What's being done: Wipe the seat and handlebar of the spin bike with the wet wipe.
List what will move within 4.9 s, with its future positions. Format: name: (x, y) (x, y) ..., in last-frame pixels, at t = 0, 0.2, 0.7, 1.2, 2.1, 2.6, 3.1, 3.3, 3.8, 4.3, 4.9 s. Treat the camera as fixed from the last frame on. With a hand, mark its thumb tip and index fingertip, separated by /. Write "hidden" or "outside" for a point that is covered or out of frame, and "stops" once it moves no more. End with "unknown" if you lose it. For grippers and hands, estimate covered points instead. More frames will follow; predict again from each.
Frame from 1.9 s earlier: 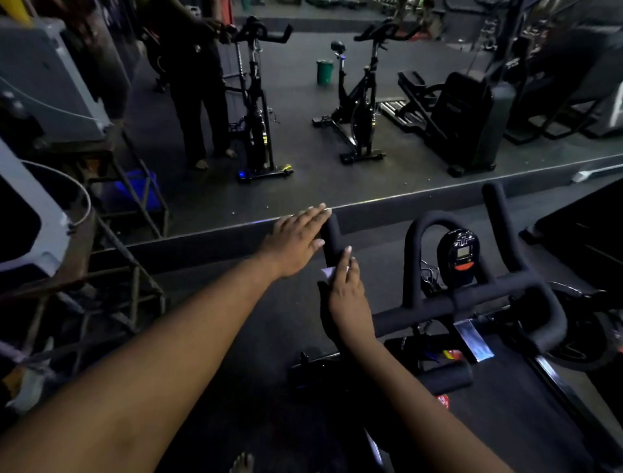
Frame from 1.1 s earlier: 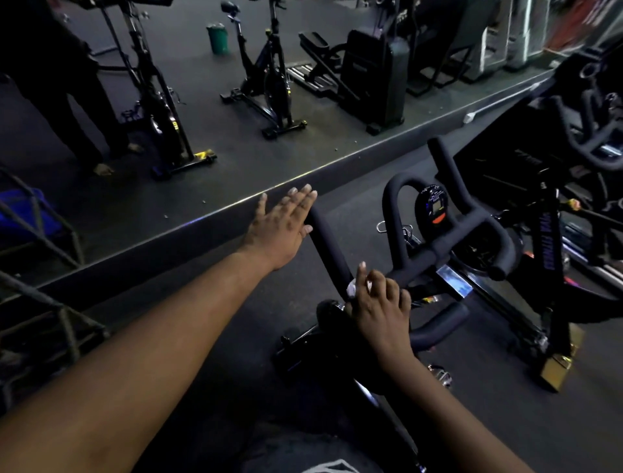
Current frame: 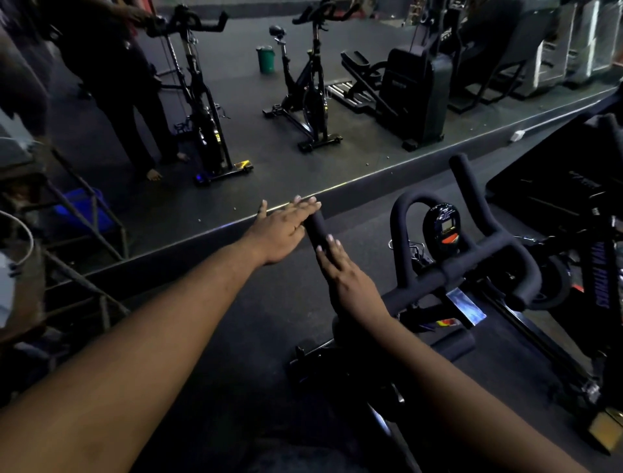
white wet wipe: hidden hidden hidden hidden (379, 312) (417, 346) (454, 342) (435, 343) hidden hidden hidden
left hand: (300, 226)/(317, 199) (298, 225)/(313, 197) (300, 231)/(313, 198) (310, 238)/(310, 201) (359, 300)/(359, 263) (390, 332)/(382, 286) (390, 333)/(383, 288) (392, 334)/(381, 284) (383, 339)/(364, 274) (405, 339)/(381, 272) (419, 321)/(392, 262)
right hand: (339, 277)/(320, 242) (322, 238)/(312, 204) (332, 236)/(313, 211) (318, 287)/(315, 250) (381, 355)/(365, 330) (396, 389)/(398, 352) (415, 386)/(432, 343) (418, 386)/(411, 348) (381, 339)/(372, 303) (421, 314)/(407, 282) (444, 297)/(429, 271)

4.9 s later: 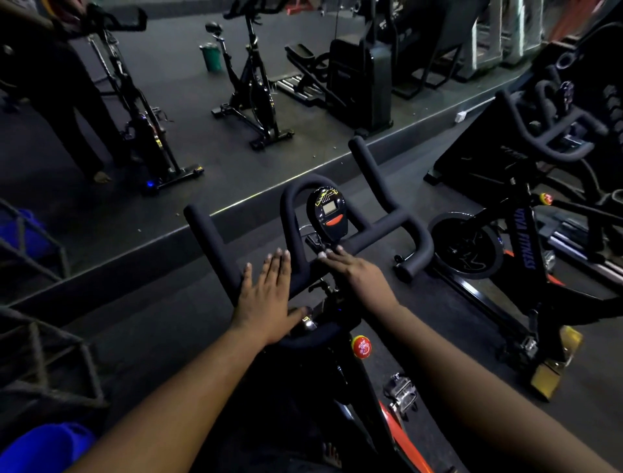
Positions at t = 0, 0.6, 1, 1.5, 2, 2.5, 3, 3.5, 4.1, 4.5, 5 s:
white wet wipe: hidden (298, 263) (291, 260) (296, 267) (294, 271) (296, 259) (296, 253) (290, 254) (280, 182) (294, 235) (306, 265)
left hand: (312, 304)/(281, 249) (291, 269)/(298, 266) (275, 266)/(270, 268) (306, 274)/(294, 267) (256, 228)/(274, 247) (295, 258)/(294, 263) (268, 232)/(285, 224) (279, 250)/(283, 230) (292, 264)/(264, 240) (287, 278)/(267, 233) (293, 281)/(270, 231)
right hand: (335, 277)/(318, 254) (294, 284)/(298, 253) (308, 256)/(309, 261) (290, 248)/(319, 258) (298, 253)/(318, 265) (311, 262)/(309, 262) (313, 251)/(299, 239) (307, 232)/(301, 216) (291, 201)/(280, 182) (304, 268)/(290, 250) (321, 297)/(302, 279)

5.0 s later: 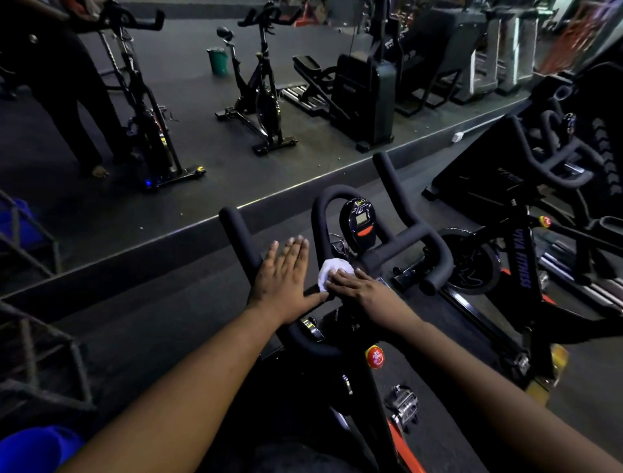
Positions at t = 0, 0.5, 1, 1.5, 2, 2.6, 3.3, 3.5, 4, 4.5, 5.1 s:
white wet wipe: (335, 274) (350, 270) (366, 261) (355, 174) (350, 185) (389, 228) (410, 228) (403, 230) (412, 216) (418, 216) (404, 205)
left hand: (327, 289)/(301, 238) (332, 290)/(303, 237) (364, 284)/(326, 236) (371, 253)/(323, 202) (368, 256)/(322, 206) (368, 264)/(334, 216) (401, 283)/(396, 230) (400, 273)/(397, 223) (413, 264)/(404, 219) stops
right hand: (349, 307)/(329, 287) (365, 300)/(347, 283) (382, 285)/(363, 273) (375, 200)/(356, 175) (368, 206)/(349, 198) (395, 254)/(376, 241) (427, 249)/(405, 229) (413, 260)/(392, 232) (408, 244)/(408, 216) (429, 239)/(420, 212) (409, 216)/(407, 193)

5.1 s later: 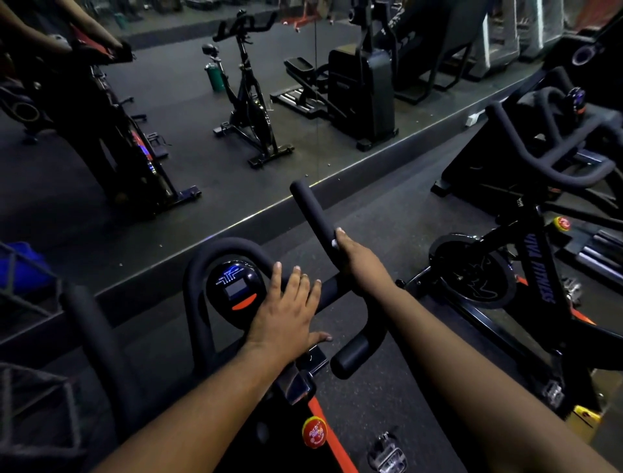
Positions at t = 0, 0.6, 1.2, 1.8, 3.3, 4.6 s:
white wet wipe: (335, 243) (307, 200) (345, 246) (389, 298) (382, 342) (356, 344)
left hand: (333, 330)/(317, 272) (333, 329)/(317, 271) (334, 329)/(317, 272) (336, 332)/(321, 273) (341, 367)/(337, 330) (347, 394)/(330, 320)
right hand: (342, 256)/(338, 226) (317, 217)/(305, 197) (334, 243)/(322, 218) (387, 325)/(367, 289) (385, 358)/(390, 352) (346, 362)/(358, 328)

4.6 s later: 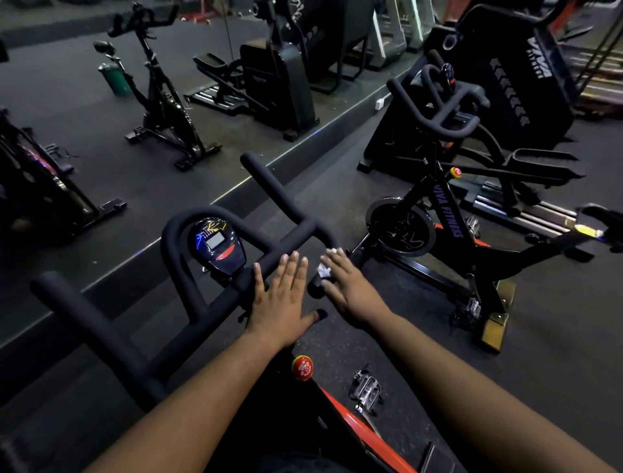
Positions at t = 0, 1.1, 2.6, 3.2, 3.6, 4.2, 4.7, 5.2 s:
white wet wipe: (324, 270) (324, 253) (316, 227) (265, 178) (273, 182) (301, 218) (291, 229) (264, 288)
left hand: (325, 307)/(300, 254) (304, 285)/(292, 236) (306, 282)/(291, 234) (306, 281)/(287, 245) (307, 282)/(292, 236) (297, 295)/(275, 259) (279, 316)/(261, 277) (240, 354)/(228, 297)
right hand: (320, 283)/(323, 260) (311, 264)/(327, 232) (316, 229)/(317, 224) (277, 193)/(263, 172) (272, 186)/(275, 187) (316, 228)/(296, 216) (299, 242)/(287, 232) (282, 317)/(257, 294)

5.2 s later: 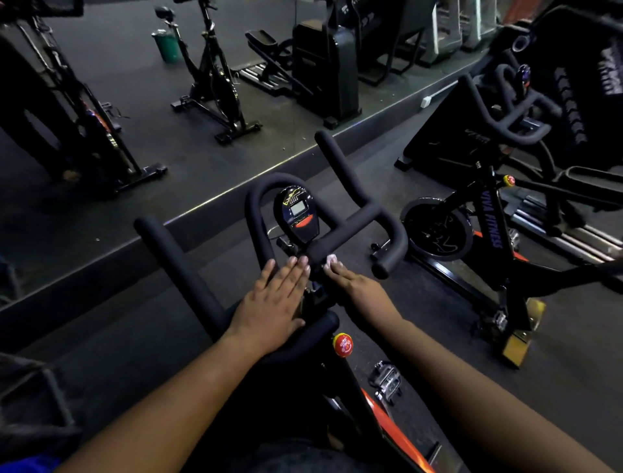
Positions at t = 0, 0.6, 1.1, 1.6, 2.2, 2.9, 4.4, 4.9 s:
white wet wipe: (330, 261) (336, 287) (342, 293) (343, 296) (357, 339) (339, 338) (349, 353) (354, 365)
left hand: (301, 319)/(299, 263) (310, 313)/(303, 260) (309, 315)/(303, 263) (309, 310)/(294, 265) (332, 359)/(319, 307) (326, 378)/(326, 332) (332, 383)/(330, 339) (339, 388)/(330, 341)
right hand: (343, 291)/(323, 265) (359, 309)/(333, 297) (366, 311)/(337, 297) (370, 315)/(338, 295) (370, 372)/(357, 343) (344, 357)/(338, 336) (351, 388)/(341, 356) (355, 385)/(353, 351)

